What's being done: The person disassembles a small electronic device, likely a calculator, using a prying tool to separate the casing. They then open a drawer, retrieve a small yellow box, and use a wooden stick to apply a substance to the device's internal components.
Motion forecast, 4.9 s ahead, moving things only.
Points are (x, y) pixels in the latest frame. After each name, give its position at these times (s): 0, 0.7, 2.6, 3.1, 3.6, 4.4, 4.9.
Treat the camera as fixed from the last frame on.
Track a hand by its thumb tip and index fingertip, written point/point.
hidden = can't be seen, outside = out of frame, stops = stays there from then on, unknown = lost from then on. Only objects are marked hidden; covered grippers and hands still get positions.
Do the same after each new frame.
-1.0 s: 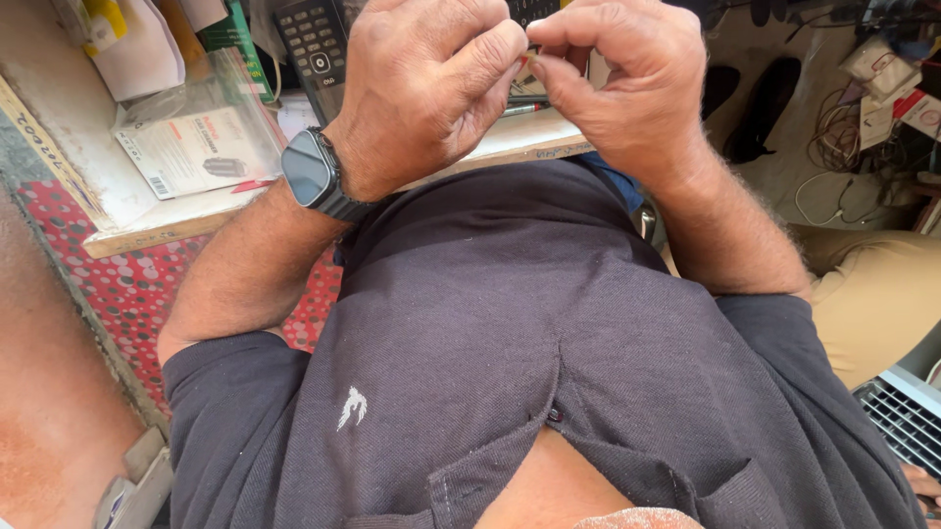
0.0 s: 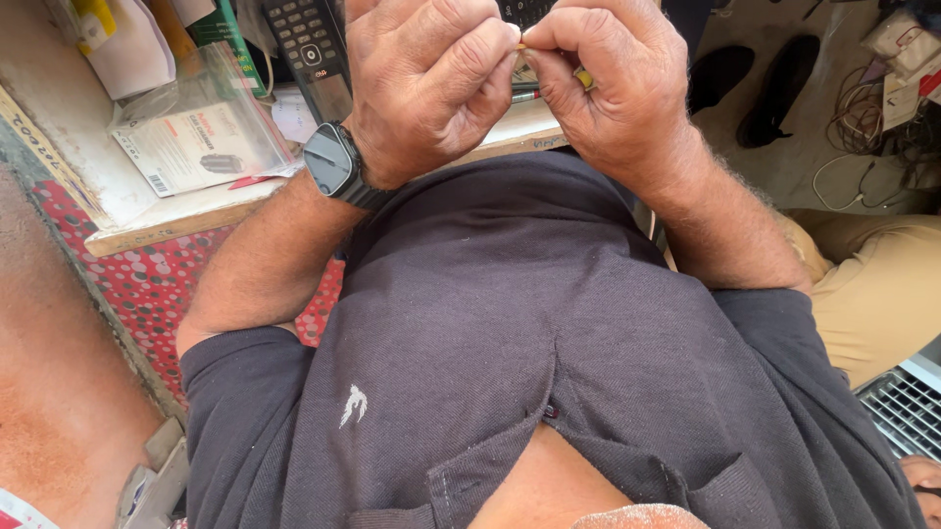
small wooden stick: (522, 47) (572, 29) hidden hidden outside outside outside
wooden drawer: (316, 118) (316, 114) (329, 66) stops
left hand: (498, 50)/(507, 35) (497, 108)/(504, 65) unknown
right hand: (537, 41)/(543, 44) (561, 34)/(590, 25) unknown

